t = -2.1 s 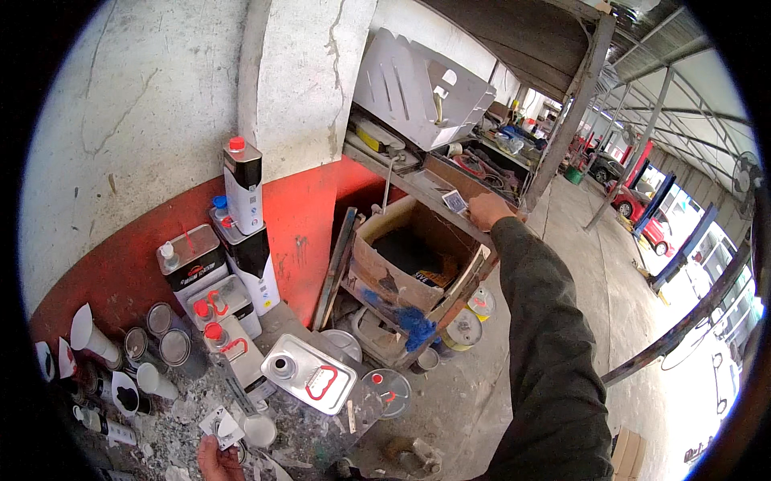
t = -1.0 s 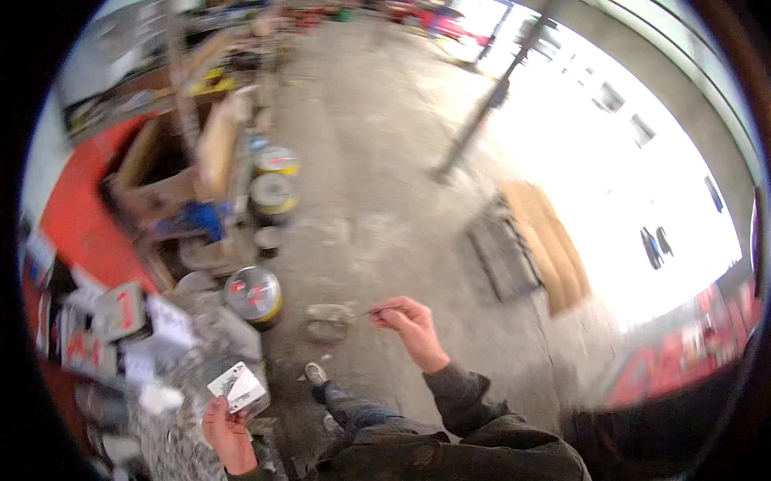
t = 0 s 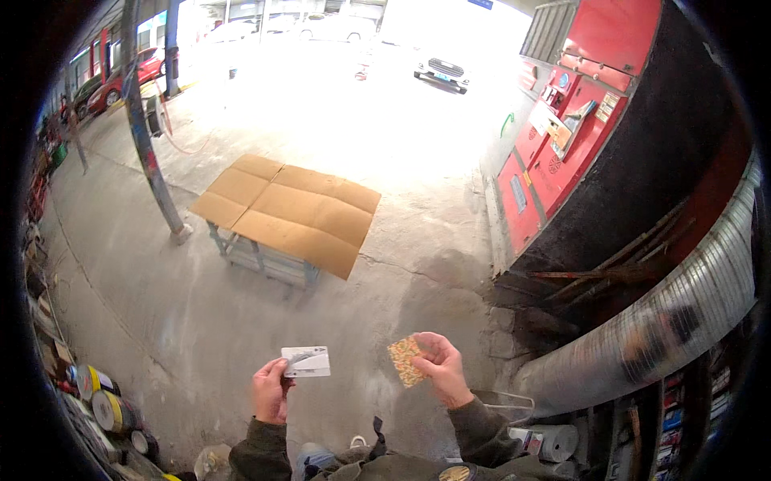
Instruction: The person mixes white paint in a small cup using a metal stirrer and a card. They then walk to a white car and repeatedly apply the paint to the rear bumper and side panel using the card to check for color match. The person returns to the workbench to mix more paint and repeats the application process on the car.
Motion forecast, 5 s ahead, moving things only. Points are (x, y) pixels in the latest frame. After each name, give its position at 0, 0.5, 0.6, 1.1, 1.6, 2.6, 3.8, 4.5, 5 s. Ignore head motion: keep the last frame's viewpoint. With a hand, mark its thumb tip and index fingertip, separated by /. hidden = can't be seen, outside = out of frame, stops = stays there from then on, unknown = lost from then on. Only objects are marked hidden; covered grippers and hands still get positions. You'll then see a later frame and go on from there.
white-painted playing card: (306, 362) (377, 244) (398, 231) (437, 197) (444, 172) (444, 130) (440, 114) stops
playing card with orange patterned back: (408, 361) (470, 294) (476, 284) (487, 219) (470, 172) (453, 127) (448, 114) (446, 109) (445, 108)
left hand: (282, 362)/(288, 359) (360, 244)/(362, 243) (383, 227)/(384, 227) (425, 195)/(425, 197) (436, 168)/(435, 173) (437, 127)/(437, 130) (434, 112)/(434, 115) stops
right hand: (416, 357)/(420, 338) (479, 290)/(474, 292) (479, 285)/(478, 287) (490, 225)/(490, 227) (477, 174)/(476, 176) (459, 128)/(459, 130) (453, 115)/(454, 117) (450, 110)/(452, 112) (449, 109)/(451, 111)

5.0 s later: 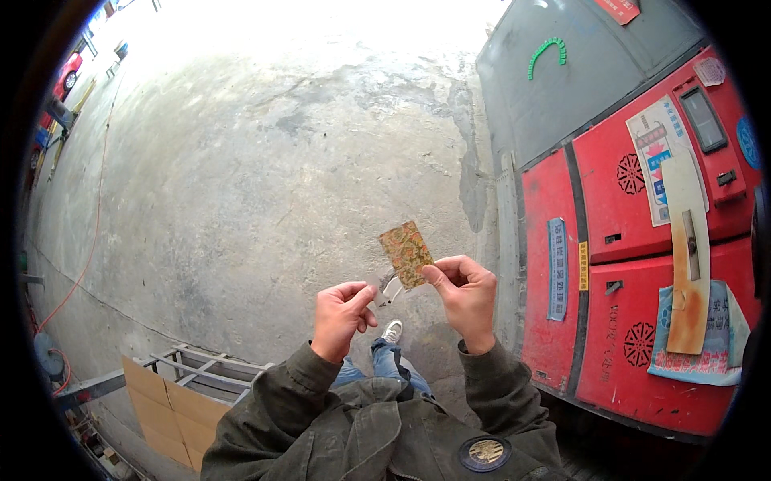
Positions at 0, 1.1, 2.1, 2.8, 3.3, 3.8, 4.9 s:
white-painted playing card: (390, 284) (388, 270) (390, 266) (391, 256) (392, 260) (391, 261) (386, 264)
playing card with orange patterned back: (407, 254) (422, 246) (415, 246) (436, 250) (432, 257) (424, 266) (412, 254)
left hand: (374, 289)/(376, 290) (367, 276)/(371, 279) (372, 270)/(375, 274) (363, 269)/(367, 270) (368, 269)/(373, 271) stops
right hand: (427, 269)/(433, 270) (441, 259)/(445, 262) (435, 257)/(441, 261) (451, 265)/(456, 269) (444, 270)/(448, 273) (444, 279)/(450, 281) (432, 267)/(437, 270)

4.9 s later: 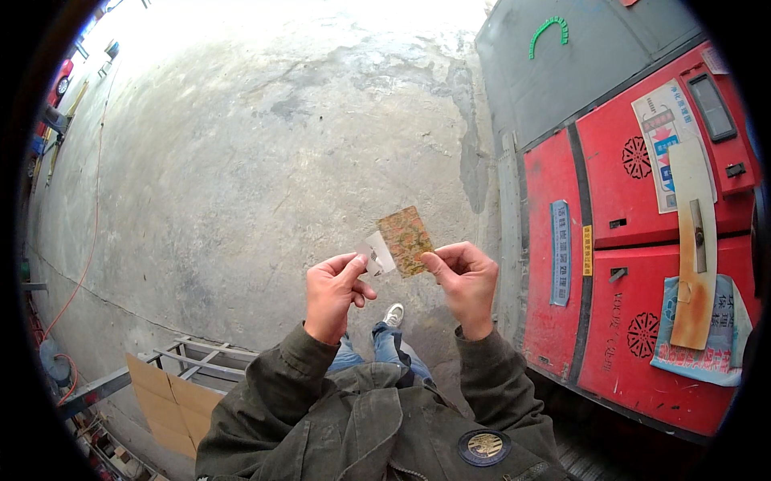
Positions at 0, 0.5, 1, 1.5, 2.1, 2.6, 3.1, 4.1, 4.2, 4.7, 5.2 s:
white-painted playing card: (378, 253) (379, 256) (418, 236) (392, 257) (391, 263) (385, 261) (381, 267) (385, 261) (388, 260) (376, 271) (373, 263)
playing card with orange patterned back: (406, 242) (402, 242) (396, 245) (425, 235) (423, 242) (427, 249) (414, 248) (415, 240) (423, 237) (396, 253) (407, 239)
left hand: (363, 258)/(368, 260) (365, 258)/(370, 260) (369, 259)/(374, 262) (369, 264)/(371, 263) (367, 266)/(371, 266) (362, 268)/(365, 266) (363, 271)/(366, 269) (363, 269)/(368, 269) (362, 269)/(367, 270) (364, 266)/(369, 269) (348, 271)/(355, 271)
right hand: (427, 255)/(433, 259) (424, 256)/(431, 260) (421, 258)/(429, 260) (442, 249)/(448, 252) (449, 250)/(448, 254) (453, 261)/(456, 264) (440, 260)/(444, 263) (436, 251)/(440, 254) (443, 247)/(447, 251) (422, 264)/(426, 267) (427, 250)/(432, 253)

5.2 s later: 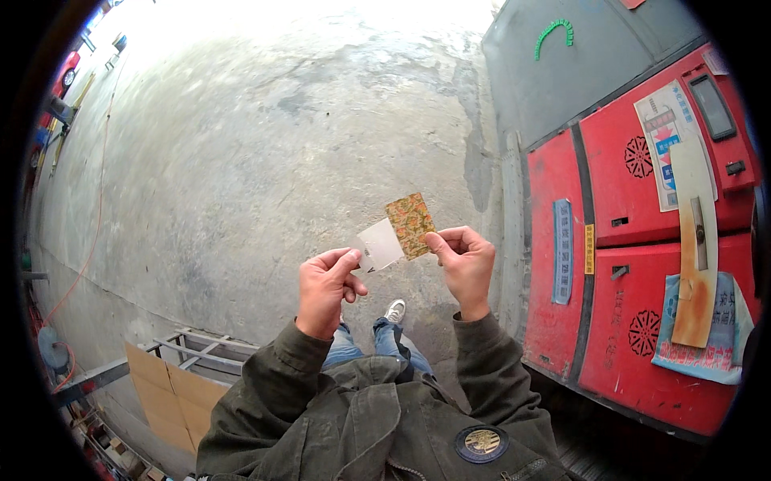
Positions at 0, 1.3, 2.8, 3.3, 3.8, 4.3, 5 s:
white-painted playing card: (378, 247) (229, 291) outside outside outside outside outside
playing card with orange patterned back: (412, 225) (251, 247) outside outside outside outside outside
left hand: (354, 253)/(360, 255) (216, 315)/(225, 311) outside outside outside outside outside
right hand: (432, 235)/(436, 239) (271, 253)/(278, 253) outside outside outside outside outside

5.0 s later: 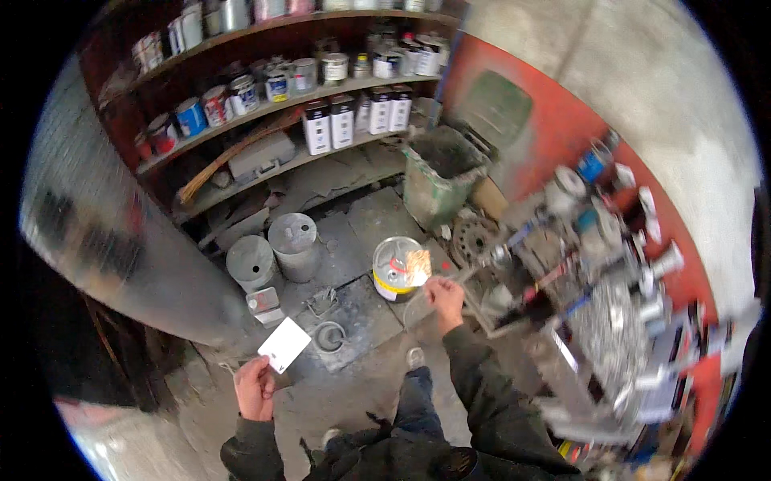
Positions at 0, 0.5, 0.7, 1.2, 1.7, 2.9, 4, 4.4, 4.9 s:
white-painted playing card: (284, 345) (294, 322) (294, 338) (317, 411) (243, 453) (83, 416) hidden hidden hidden
playing card with orange patterned back: (418, 267) (429, 139) hidden hidden hidden hidden hidden hidden hidden
left hand: (260, 359)/(265, 365) (289, 354)/(297, 351) (299, 368)/(305, 362) (334, 406)/(332, 405) (256, 450)/(254, 447) unknown
right hand: (435, 282)/(432, 280) (432, 166)/(432, 171) (371, 263)/(373, 266) (344, 385)/(343, 387) (250, 443)/(253, 444) (83, 412)/(82, 411) unknown

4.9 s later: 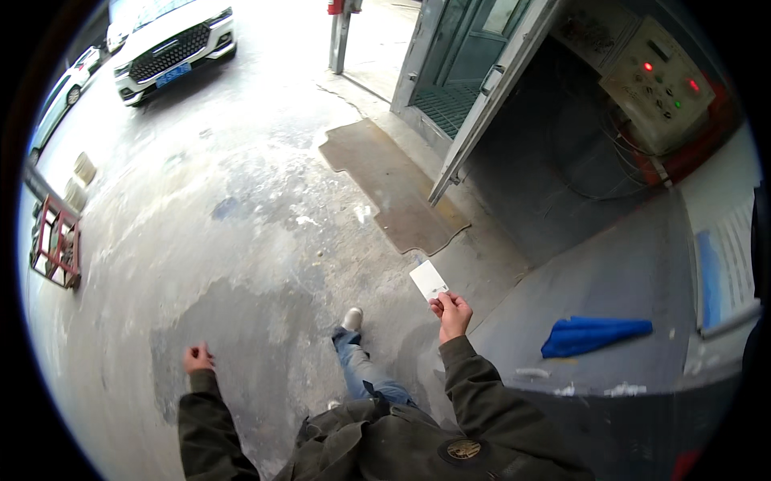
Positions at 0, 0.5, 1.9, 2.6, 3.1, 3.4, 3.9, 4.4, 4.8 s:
white-painted playing card: (429, 281) (421, 141) (512, 57) (572, 71) (604, 70) (610, 71) (626, 100) (626, 115) (627, 116)
left hand: (201, 342)/(201, 351) (260, 316)/(255, 315) (452, 82)/(446, 88) (482, 66)/(480, 67) (513, 71)/(513, 71) (532, 77)/(533, 76) (561, 91)/(561, 92) (576, 94)/(575, 93) (586, 93)/(584, 93)
right hand: (442, 295)/(443, 295) (428, 149)/(429, 150) (513, 58)/(512, 58) (570, 71)/(570, 71) (602, 69)/(601, 69) (609, 71)/(607, 71) (623, 97)/(623, 99) (622, 110)/(622, 110) (624, 112)/(623, 113)

